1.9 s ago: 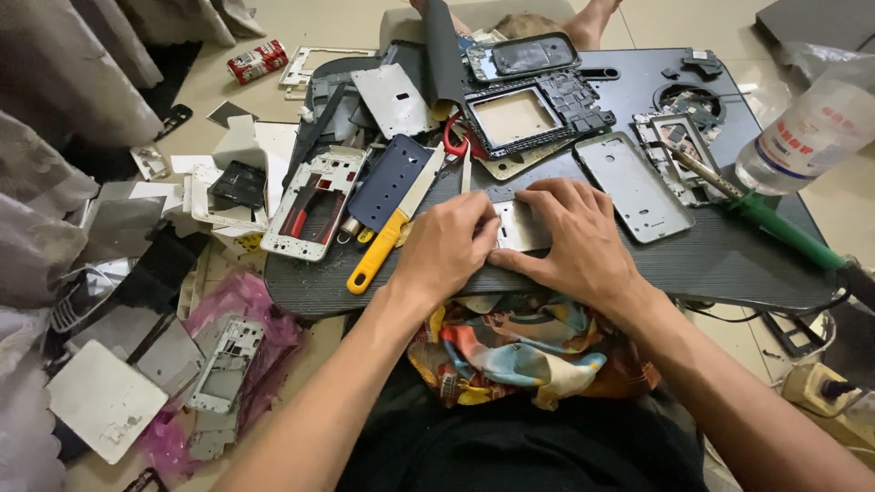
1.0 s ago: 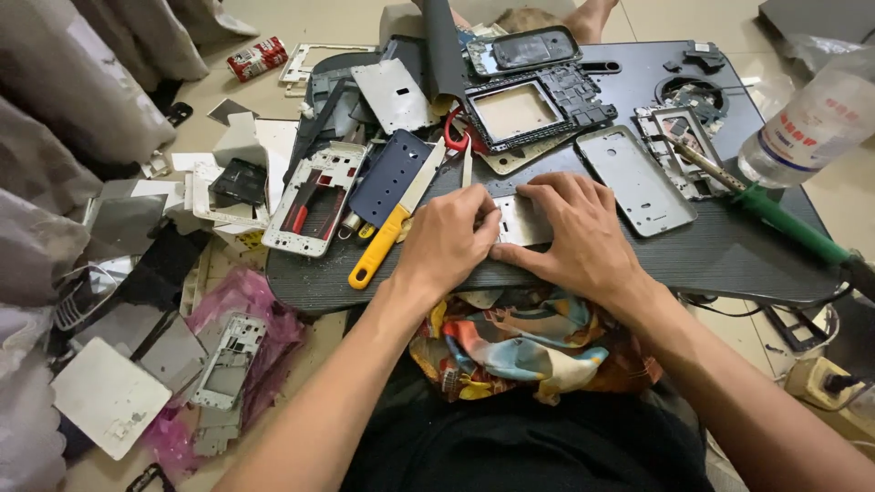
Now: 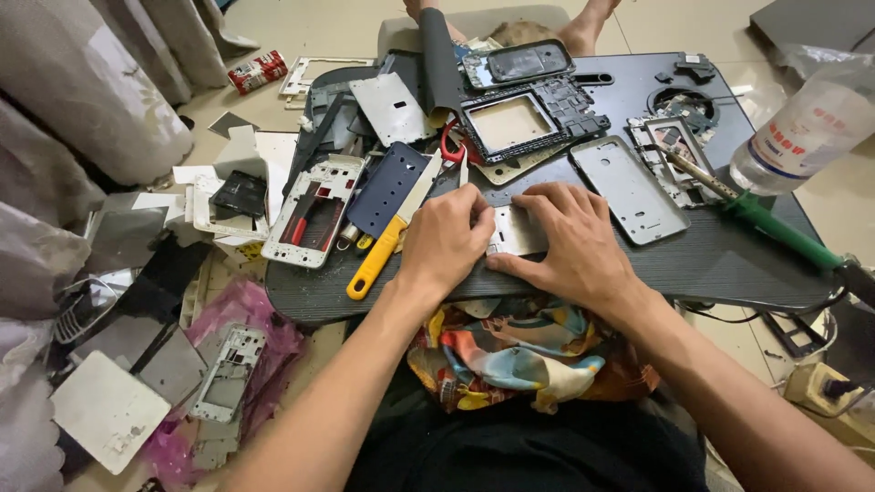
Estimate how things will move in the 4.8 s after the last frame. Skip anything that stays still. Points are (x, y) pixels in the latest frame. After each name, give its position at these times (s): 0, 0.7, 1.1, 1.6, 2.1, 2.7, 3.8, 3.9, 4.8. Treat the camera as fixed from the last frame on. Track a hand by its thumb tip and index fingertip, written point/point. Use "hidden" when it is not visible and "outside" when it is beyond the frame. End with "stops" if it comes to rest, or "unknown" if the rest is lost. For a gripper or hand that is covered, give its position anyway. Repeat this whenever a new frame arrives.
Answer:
left hand: (487, 213)/(479, 220) (495, 216)/(482, 224) (488, 213)/(478, 218) (492, 207)/(486, 216) (484, 194)/(483, 199) (485, 201)/(485, 206) stops
right hand: (486, 263)/(512, 199) (486, 265)/(514, 199) (485, 266)/(511, 202) (491, 243)/(527, 195) (506, 239)/(530, 188) stops

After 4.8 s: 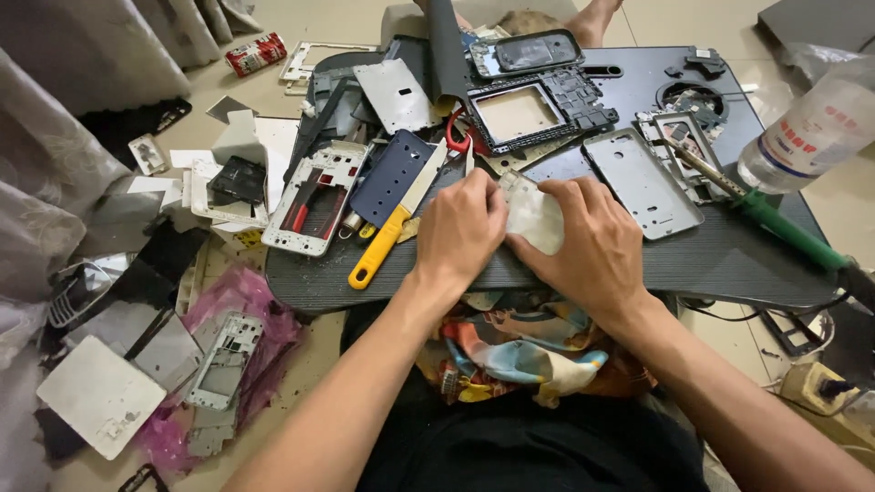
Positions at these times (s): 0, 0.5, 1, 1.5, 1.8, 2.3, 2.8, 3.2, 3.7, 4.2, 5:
left hand: (495, 194)/(493, 202) (499, 194)/(492, 201) (501, 190)/(496, 199) (500, 186)/(497, 194) (493, 179)/(490, 188) (495, 177)/(492, 188) (499, 178)/(492, 186) (487, 175)/(483, 184) (471, 180)/(476, 178) (485, 191)/(485, 197) (483, 193)/(483, 199)

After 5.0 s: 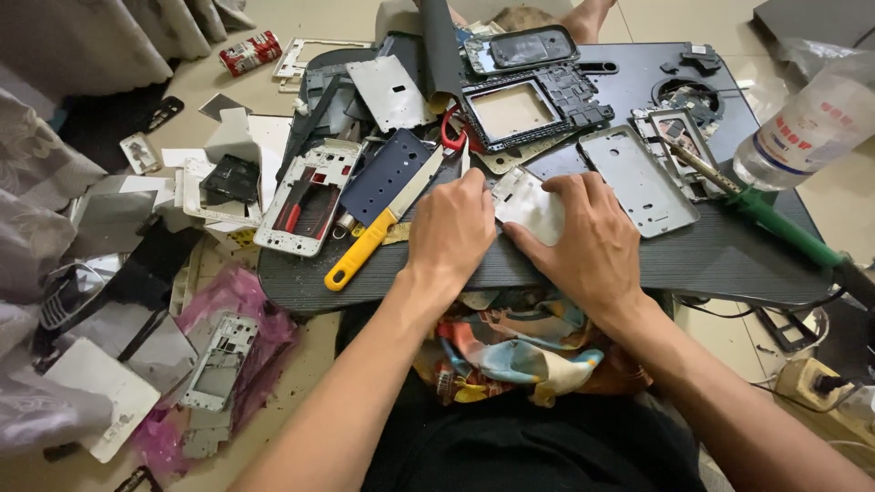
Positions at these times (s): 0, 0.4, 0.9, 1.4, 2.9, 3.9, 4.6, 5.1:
silver metal phone plate: (530, 206) (531, 206) (528, 223) stops
left hand: (479, 191)/(479, 197) (483, 183)/(486, 191) (492, 193)/(486, 196) stops
right hand: (512, 225)/(549, 189) (516, 218)/(550, 187) (501, 239)/(532, 195) (496, 246)/(524, 194) (508, 252)/(531, 209) (502, 244)/(532, 195) stops

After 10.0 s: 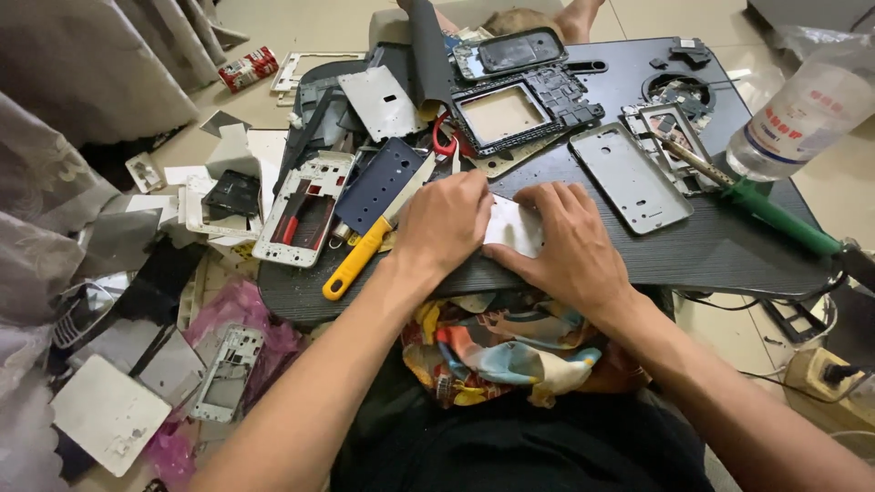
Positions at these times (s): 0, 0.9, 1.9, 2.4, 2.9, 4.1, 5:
left hand: (489, 195)/(477, 201) (479, 204)/(470, 206) (484, 207)/(475, 210) (484, 206)/(473, 210) (485, 207)/(472, 211) (489, 216)/(475, 218) (483, 213)/(471, 219)

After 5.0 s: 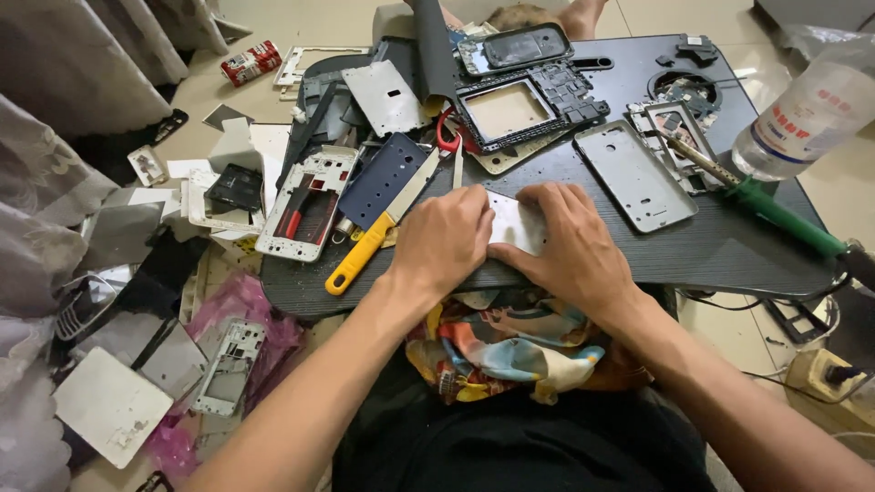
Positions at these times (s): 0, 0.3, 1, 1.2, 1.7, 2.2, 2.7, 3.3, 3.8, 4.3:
left hand: (488, 212)/(476, 218) (489, 208)/(476, 216) (483, 210)/(469, 217) (486, 213)/(474, 218) (483, 211)/(471, 219) (482, 210)/(468, 216) (480, 208)/(468, 214) (491, 203)/(480, 209) (469, 200)/(467, 204) (470, 207)/(466, 201)

